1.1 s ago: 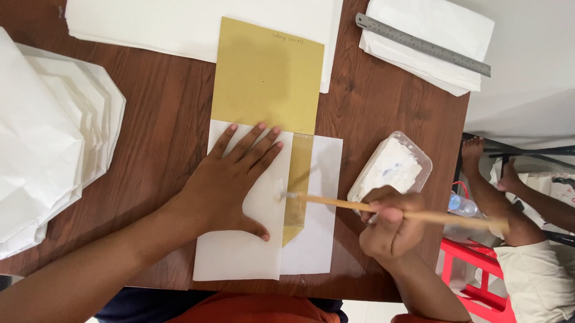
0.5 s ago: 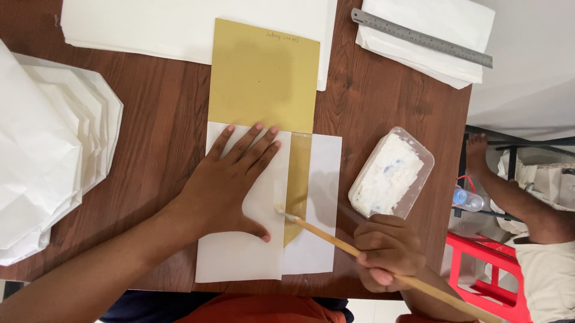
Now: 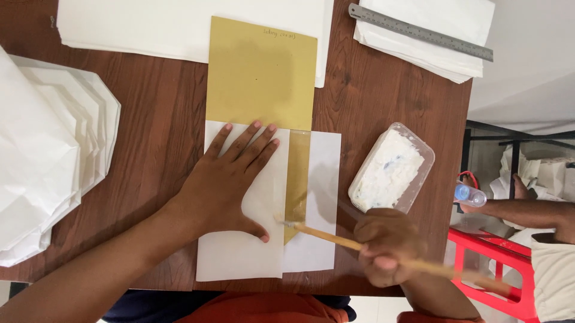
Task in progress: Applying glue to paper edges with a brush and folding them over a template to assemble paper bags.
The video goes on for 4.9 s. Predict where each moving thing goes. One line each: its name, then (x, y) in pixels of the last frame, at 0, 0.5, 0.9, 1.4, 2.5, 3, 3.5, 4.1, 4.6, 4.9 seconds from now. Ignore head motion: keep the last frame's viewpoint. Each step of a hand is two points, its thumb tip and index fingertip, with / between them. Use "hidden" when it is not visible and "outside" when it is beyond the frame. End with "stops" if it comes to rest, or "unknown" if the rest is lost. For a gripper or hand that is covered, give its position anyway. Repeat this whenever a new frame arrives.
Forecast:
long wooden glue brush: (395, 257) (382, 232) (394, 254) (500, 220) (515, 214) (505, 196) (378, 239) (394, 207) (395, 239) (398, 195)
left hand: (268, 243)/(276, 140) (269, 242)/(276, 140) (269, 242)/(277, 139) (278, 230)/(277, 138) (259, 192)/(269, 142) (261, 228)/(271, 142) (268, 235)/(271, 143) stops
right hand: (389, 258)/(373, 253) (377, 238)/(365, 223) (387, 259)/(370, 243) (528, 209)/(551, 241) (506, 200)/(480, 203) (543, 199)/(500, 197) (379, 246)/(366, 231) (397, 209)/(384, 201) (390, 242)/(372, 230) (407, 195)/(395, 193)

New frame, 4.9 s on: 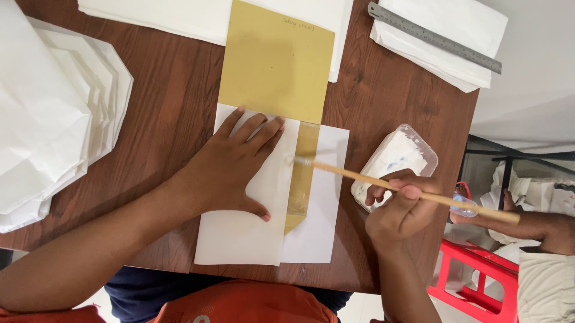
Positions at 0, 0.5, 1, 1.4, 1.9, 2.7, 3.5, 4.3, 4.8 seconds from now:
long wooden glue brush: (404, 189) (386, 227) (398, 189) (379, 219) (403, 186) (411, 211) (423, 221) (446, 208) (513, 211)
right hand: (414, 190)/(401, 188) (384, 230)/(368, 216) (399, 189)/(386, 179) (373, 221)/(362, 209) (412, 184)/(395, 180) (416, 212)/(403, 203) (417, 218)/(397, 214) (449, 207)/(449, 209) (518, 206)/(488, 199)

